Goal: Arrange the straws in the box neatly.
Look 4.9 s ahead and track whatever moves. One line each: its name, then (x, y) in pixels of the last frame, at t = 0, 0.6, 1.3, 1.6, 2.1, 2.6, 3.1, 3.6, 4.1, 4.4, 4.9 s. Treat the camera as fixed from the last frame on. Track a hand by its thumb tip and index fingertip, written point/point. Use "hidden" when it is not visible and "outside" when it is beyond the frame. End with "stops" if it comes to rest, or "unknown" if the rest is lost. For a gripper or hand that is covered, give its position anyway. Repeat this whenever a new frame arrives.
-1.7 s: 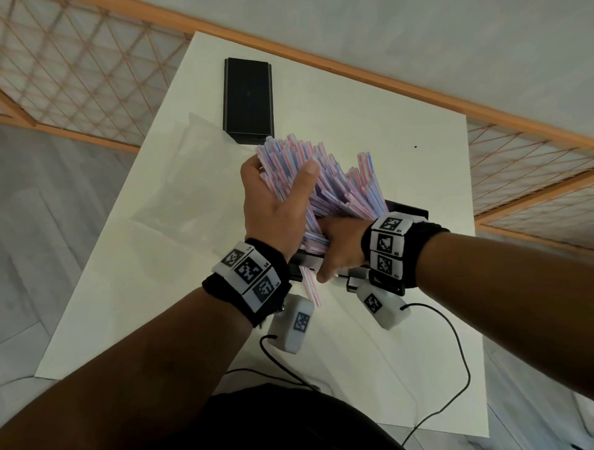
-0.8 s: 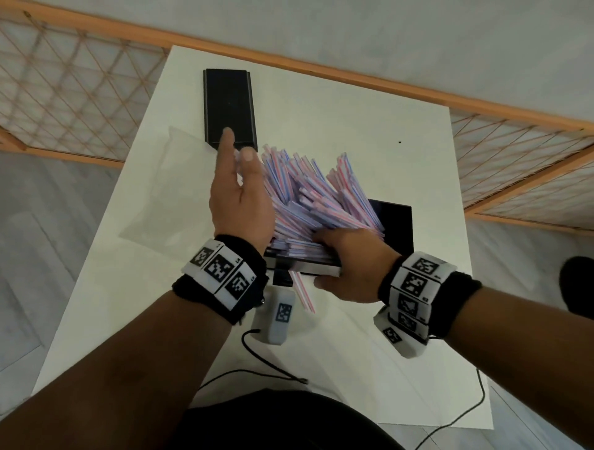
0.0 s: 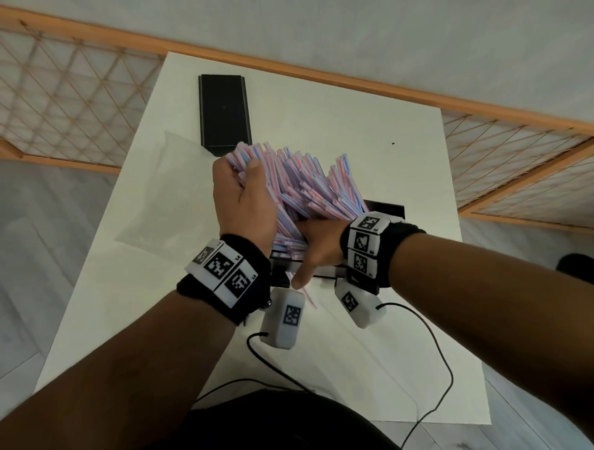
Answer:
bundle of pink and blue striped straws: (299, 193) (296, 188) (306, 204) (303, 200) (295, 194) (298, 191) (308, 207) (307, 202) (304, 196) (301, 192) (308, 207)
left hand: (252, 154)/(252, 154) (249, 152)/(245, 151) (249, 154)/(244, 163) (255, 168)/(249, 175) (237, 167)/(247, 175) (218, 141)/(206, 134) (251, 152)/(230, 168) (249, 169)/(265, 194) (272, 170)/(255, 176) (263, 170)/(230, 155) (263, 160)/(222, 136)
right hand: (292, 284)/(282, 238) (274, 264)/(284, 231) (307, 287)/(323, 263) (300, 295)/(311, 262) (287, 285)/(294, 249) (275, 266)/(296, 245) (308, 274)/(323, 250) (286, 283)/(310, 264) (294, 293)/(292, 255) (274, 274)/(306, 257) (304, 274)/(314, 249)

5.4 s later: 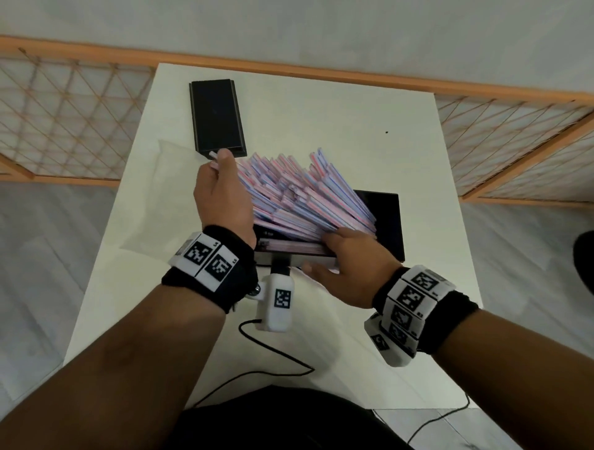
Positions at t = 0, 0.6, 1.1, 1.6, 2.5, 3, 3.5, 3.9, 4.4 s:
bundle of pink and blue striped straws: (299, 199) (302, 206) (304, 206) (307, 207) (299, 203) (329, 213) stops
few pink striped straws: (311, 279) (308, 278) (302, 279) (311, 292) hidden hidden hidden hidden hidden
single blue striped straw: hidden hidden (345, 276) (345, 276) (345, 276) (344, 274) (341, 275) (337, 275) (324, 274)
left hand: (214, 154)/(228, 166) (246, 169)/(229, 173) (246, 169)/(233, 169) (242, 166)/(231, 168) (276, 188)/(250, 151) (259, 167)/(235, 126) (304, 178)/(303, 155) (307, 182)/(309, 164) (314, 186)/(316, 169)
right hand: (304, 267)/(323, 255) (311, 290)/(322, 285) (310, 288)/(313, 288) (332, 318)/(338, 319) (321, 242)/(335, 244) (366, 292)/(363, 286) (369, 288)/(366, 286) (372, 290)/(369, 287) (363, 286)/(358, 286)

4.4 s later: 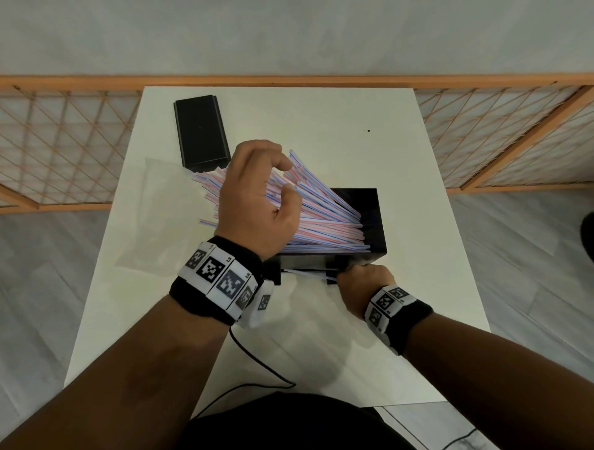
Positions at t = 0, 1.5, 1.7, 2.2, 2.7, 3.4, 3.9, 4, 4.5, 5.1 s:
bundle of pink and blue striped straws: (303, 210) (276, 197) (271, 196) (267, 192) (262, 188) (253, 197) (276, 198) (277, 198) (265, 198) (268, 196)
left hand: (284, 186)/(284, 169) (257, 169)/(251, 192) (279, 231)/(235, 199) (258, 215)/(226, 186) (226, 173)/(222, 185) (214, 160)/(229, 197) (239, 172)/(237, 203) (245, 174)/(244, 206) (200, 171)/(193, 180) (217, 179)/(229, 184)
right hand: (352, 282)/(349, 283) (278, 245)/(293, 236) (266, 252)/(282, 235) (253, 251)/(271, 226) (241, 226)/(241, 224) (270, 209)/(264, 205) (268, 257)/(286, 245) (267, 261)/(292, 252) (264, 254)/(299, 244) (261, 257)/(307, 246)

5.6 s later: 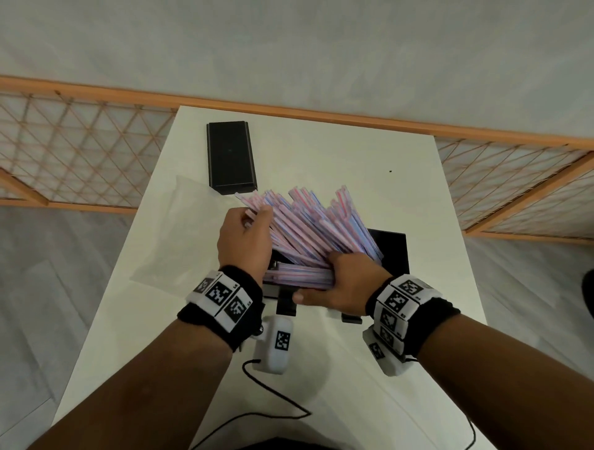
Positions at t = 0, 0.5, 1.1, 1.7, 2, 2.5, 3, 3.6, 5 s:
left hand: (265, 201)/(265, 218) (239, 195)/(261, 217) (244, 204)/(253, 233) (257, 202)/(245, 208) (248, 199)/(256, 219) (256, 209)/(263, 234) (252, 207)/(263, 232) (261, 210)/(245, 212) (254, 187)/(261, 207)
right hand: (294, 297)/(320, 274) (287, 297)/(306, 278) (291, 301)/(311, 277) (285, 300)/(304, 268) (288, 299)/(303, 268) (288, 303)/(304, 272) (288, 303)/(299, 258) (280, 300)/(313, 271) (319, 257)/(327, 262)

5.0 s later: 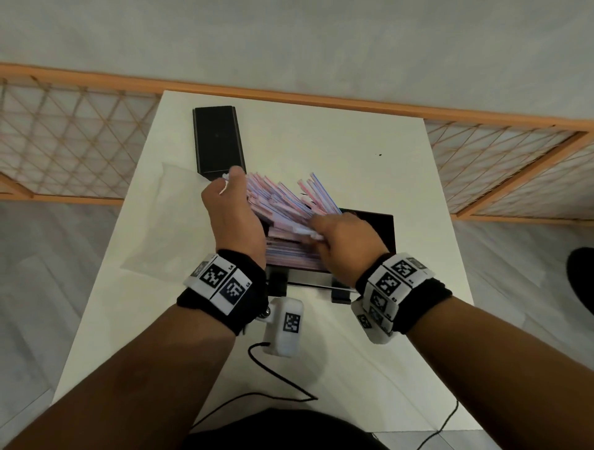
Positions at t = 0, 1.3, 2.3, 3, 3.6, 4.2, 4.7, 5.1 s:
bundle of pink and blue striped straws: (290, 218) (285, 218) (295, 229) (282, 220) (291, 225) (292, 235) (290, 234) (284, 237)
left hand: (239, 169)/(248, 191) (236, 174)/(243, 189) (257, 188)/(247, 187) (237, 174)/(248, 191) (272, 186)/(246, 190) (282, 190)/(286, 202) (274, 181)/(273, 178) (271, 182)/(265, 202)
right hand: (307, 238)/(315, 243) (272, 261)/(297, 223) (337, 232)/(326, 242) (272, 251)/(292, 230) (300, 252)/(314, 234) (293, 262)/(311, 212) (267, 257)/(285, 216) (255, 263)/(273, 219)

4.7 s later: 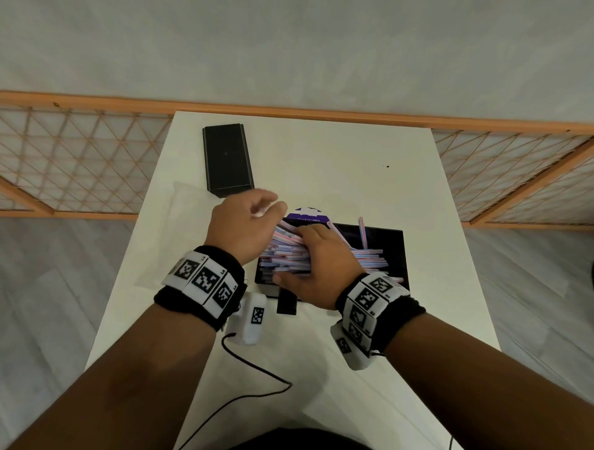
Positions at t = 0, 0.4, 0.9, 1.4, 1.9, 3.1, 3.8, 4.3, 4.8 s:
bundle of pink and blue striped straws: (297, 252) (292, 255) (360, 256) (367, 256) (304, 257) (363, 258) (302, 253) (364, 258) (369, 259)
left hand: (281, 200)/(280, 197) (277, 202)/(272, 221) (343, 215)/(340, 214) (340, 217)/(336, 217) (259, 237)/(265, 234) (336, 223)/(326, 226) (269, 215)/(271, 212) (361, 205)/(350, 204) (362, 214)/(357, 219)
right hand: (275, 276)/(293, 233) (263, 282)/(281, 237) (306, 297)/(303, 259) (303, 321)/(290, 260) (296, 303)/(308, 228) (304, 304)/(304, 244) (290, 294)/(305, 234) (287, 288)/(294, 232) (301, 299)/(301, 263)

